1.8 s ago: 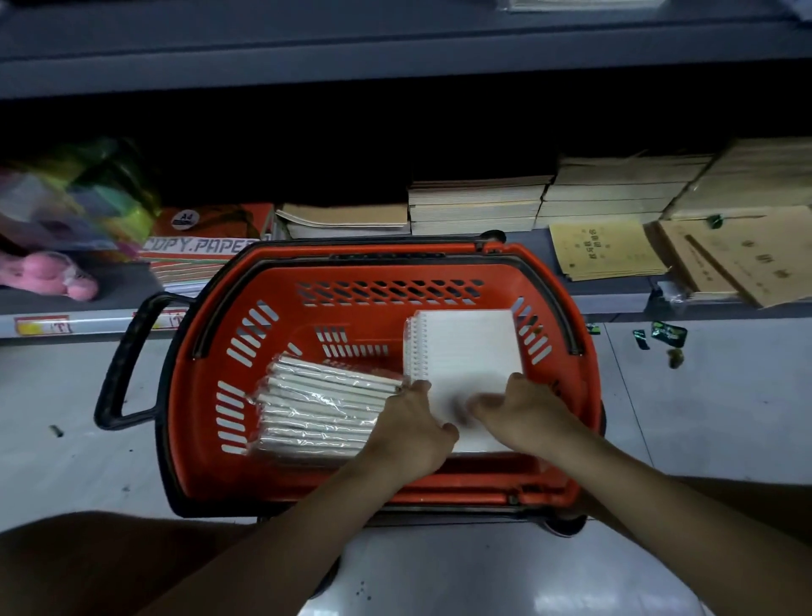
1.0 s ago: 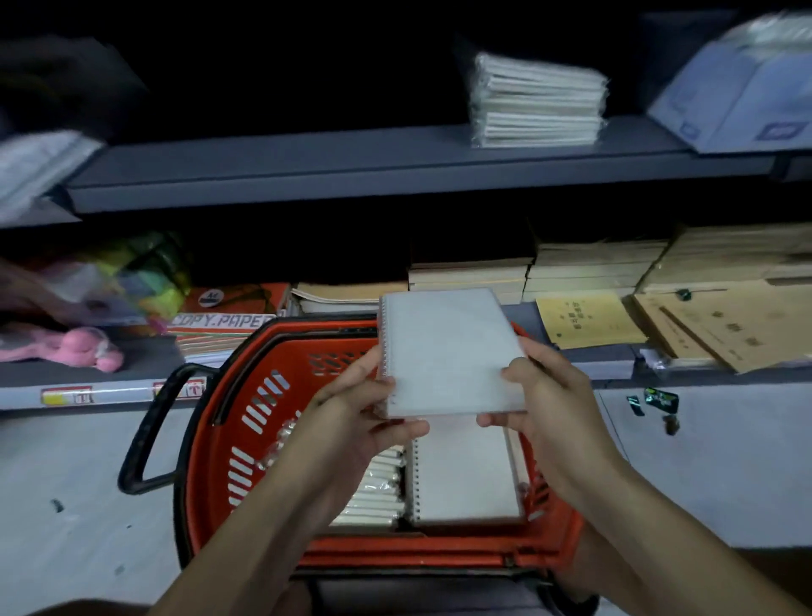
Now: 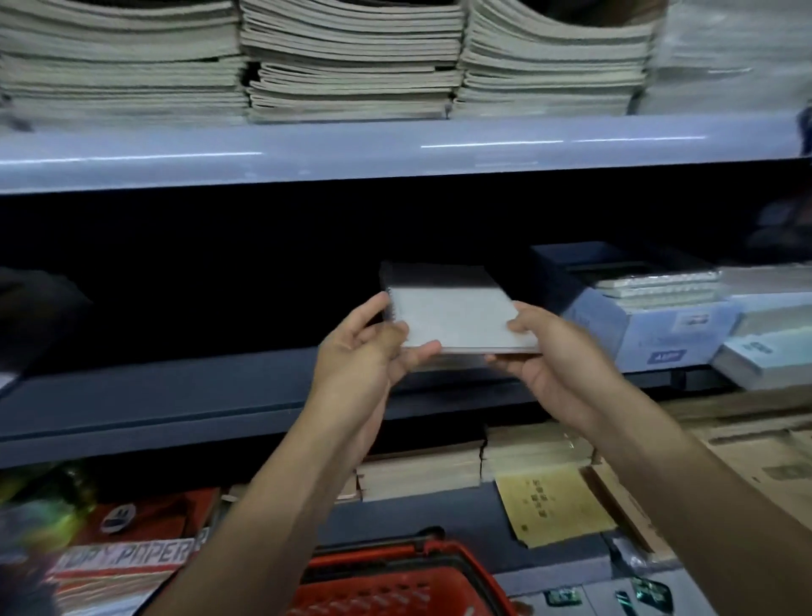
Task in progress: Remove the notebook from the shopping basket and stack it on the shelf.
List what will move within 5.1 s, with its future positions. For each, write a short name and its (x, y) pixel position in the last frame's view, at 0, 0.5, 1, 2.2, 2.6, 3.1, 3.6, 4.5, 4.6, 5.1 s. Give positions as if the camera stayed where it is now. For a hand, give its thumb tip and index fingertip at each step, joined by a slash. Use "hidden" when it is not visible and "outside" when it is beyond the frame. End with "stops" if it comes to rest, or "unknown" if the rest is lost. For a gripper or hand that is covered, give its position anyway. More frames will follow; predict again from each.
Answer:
white spiral notebook in plastic wrap: (457, 309) (449, 306) (441, 284) hidden hidden (445, 307) (445, 307) hidden hidden hidden
white spiral notebook in plastic wrap: outside outside outside outside outside outside outside (446, 304) (444, 287) (439, 297)
left hand: (407, 323)/(394, 294) (411, 320)/(404, 306) (402, 296)/(400, 289) outside outside outside outside/(299, 604) (397, 335)/(383, 301) (401, 302)/(388, 283) (409, 310)/(395, 295)
right hand: (507, 326)/(488, 310) (502, 331)/(511, 314) (486, 305)/(503, 293) outside outside outside outside/(469, 575) (520, 336)/(510, 308) (507, 312)/(498, 296) (498, 324)/(507, 311)

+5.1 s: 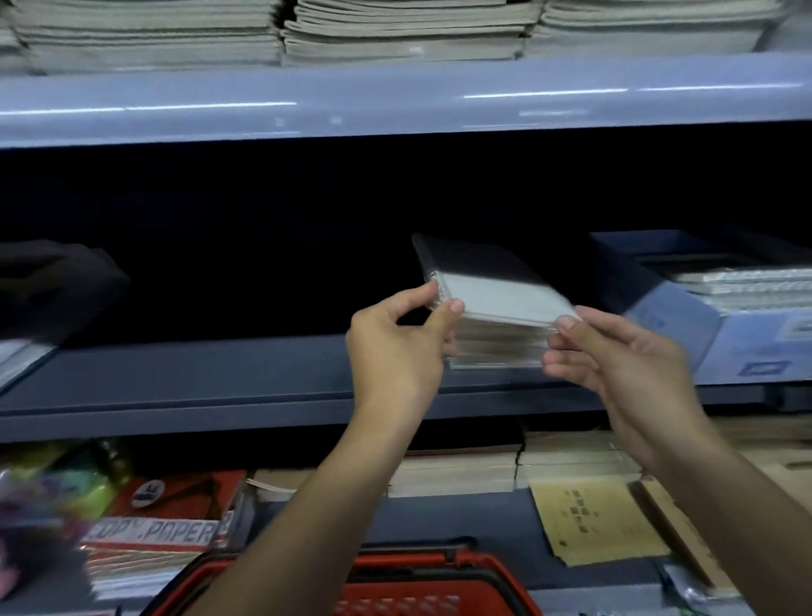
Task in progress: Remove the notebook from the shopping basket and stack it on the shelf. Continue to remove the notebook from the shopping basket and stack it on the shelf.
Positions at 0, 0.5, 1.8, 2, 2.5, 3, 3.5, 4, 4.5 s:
white spiral notebook in plastic wrap: (495, 285) (485, 263) hidden hidden hidden hidden (500, 274) stops
wrapped spiral notebook with label: outside outside outside outside outside outside outside outside (212, 585)
left hand: (457, 299)/(440, 281) (461, 262)/(440, 262) outside outside outside outside outside outside/(219, 574) outside/(179, 504)
right hand: (563, 321)/(571, 305) (544, 294)/(559, 285) outside outside outside outside outside outside (370, 596)/(375, 555)

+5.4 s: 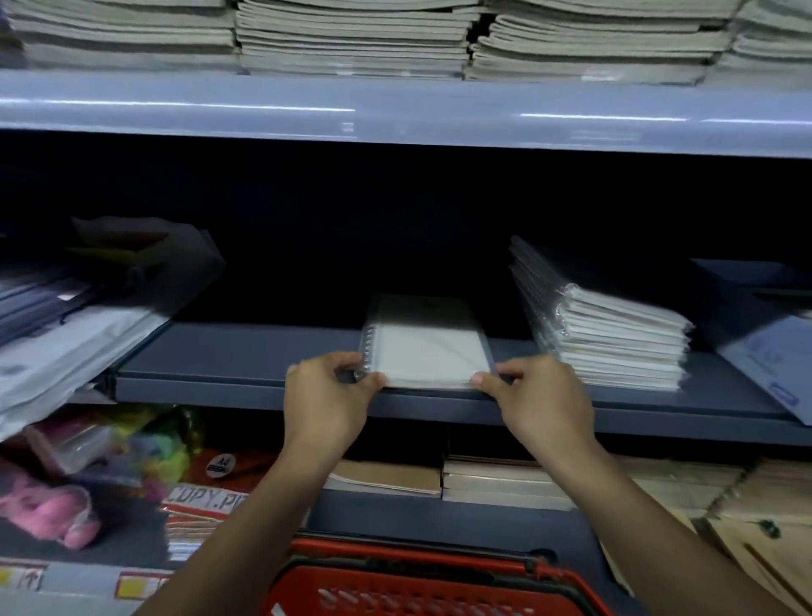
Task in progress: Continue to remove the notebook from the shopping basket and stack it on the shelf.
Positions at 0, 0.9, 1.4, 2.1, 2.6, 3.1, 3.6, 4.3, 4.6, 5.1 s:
wrapped spiral notebook marked 01: outside outside outside outside outside outside outside (429, 432) (428, 354) (430, 331)
left hand: (383, 369)/(361, 355) outside outside outside outside outside (301, 613)/(324, 564) (372, 514)/(344, 400) (390, 383)/(392, 360) (379, 358)/(361, 343)
right hand: (471, 368)/(489, 382) outside outside outside outside outside outside (512, 514)/(484, 469) (483, 377)/(475, 377) (483, 370)/(501, 353)

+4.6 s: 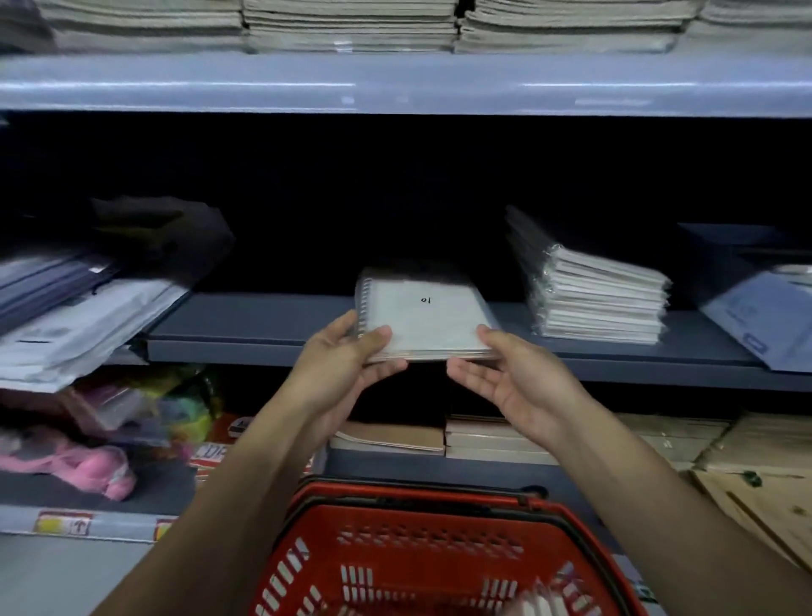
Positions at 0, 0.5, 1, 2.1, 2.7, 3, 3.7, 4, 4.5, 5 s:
wrapped spiral notebook marked 01: (425, 311) (428, 293) (427, 287) (427, 287) (427, 287) (427, 287) (427, 287) (427, 287) hidden hidden
wrapped spiral notebook with label: outside outside outside outside outside (493, 587) (409, 505) (391, 481) (431, 365) (426, 310)
left hand: (391, 334)/(393, 316) (381, 316)/(365, 303) (378, 317)/(358, 297) outside outside outside (375, 553)/(379, 487) (324, 496)/(346, 444) (375, 435)/(360, 372) (384, 353)/(352, 319)
right hand: (474, 328)/(468, 332) (476, 325)/(493, 311) (497, 343)/(518, 319) outside (517, 614)/outside (574, 559)/(574, 577) outside/(446, 564) (485, 572)/(483, 494) (512, 445)/(514, 394) (486, 358)/(494, 339)

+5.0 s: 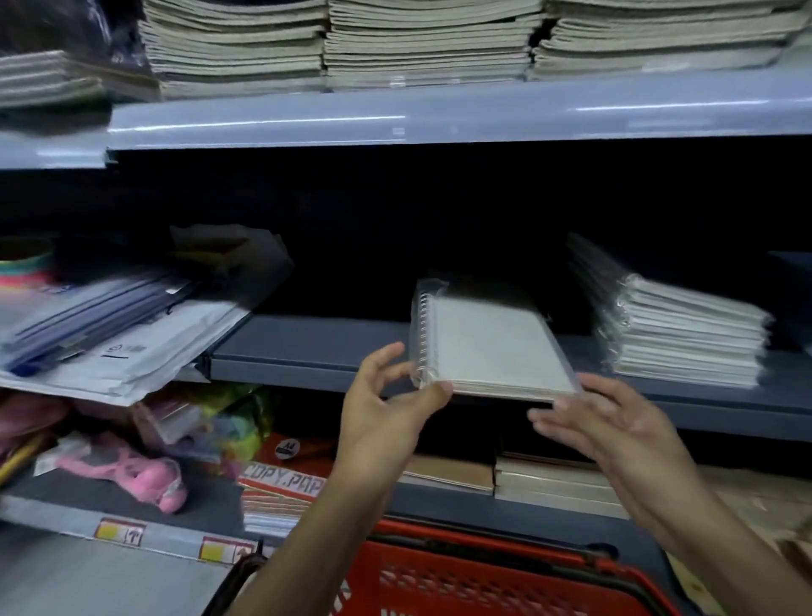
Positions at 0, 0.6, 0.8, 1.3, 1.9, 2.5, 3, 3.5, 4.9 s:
wrapped spiral notebook with label: (488, 340) (484, 301) (482, 307) (482, 307) (482, 307) (482, 307) (482, 307) (482, 307) hidden
wrapped spiral notebook with label: outside outside outside outside outside outside outside (491, 562) (481, 301)
left hand: (446, 385)/(412, 347) (441, 323)/(419, 303) (427, 354)/(399, 327) outside outside outside outside/(519, 606) (405, 583)/(407, 512) (431, 317)/(418, 303)
right hand: (557, 395)/(564, 374) (543, 334)/(553, 322) (573, 383)/(576, 366) outside outside outside outside outside/(583, 615) (547, 338)/(556, 332)

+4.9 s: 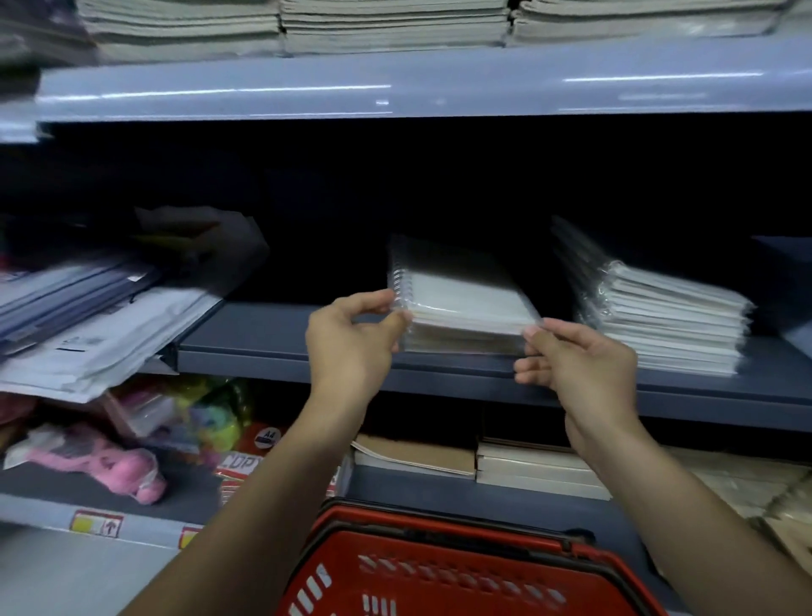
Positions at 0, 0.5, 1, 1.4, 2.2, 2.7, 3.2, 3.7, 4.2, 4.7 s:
wrapped spiral notebook with label: outside outside outside outside outside outside outside (459, 290) (464, 282) (467, 259)
left hand: (406, 307)/(393, 292) (409, 305)/(388, 280) outside/(452, 587) outside outside outside/(416, 609) outside/(362, 522) (409, 321)/(377, 281) (419, 294)/(386, 270) (431, 262)/(399, 247)
right hand: (527, 328)/(536, 321) (538, 326)/(559, 306) outside outside outside outside outside (546, 361)/(534, 342) (531, 328)/(545, 315) (524, 294)/(536, 285)

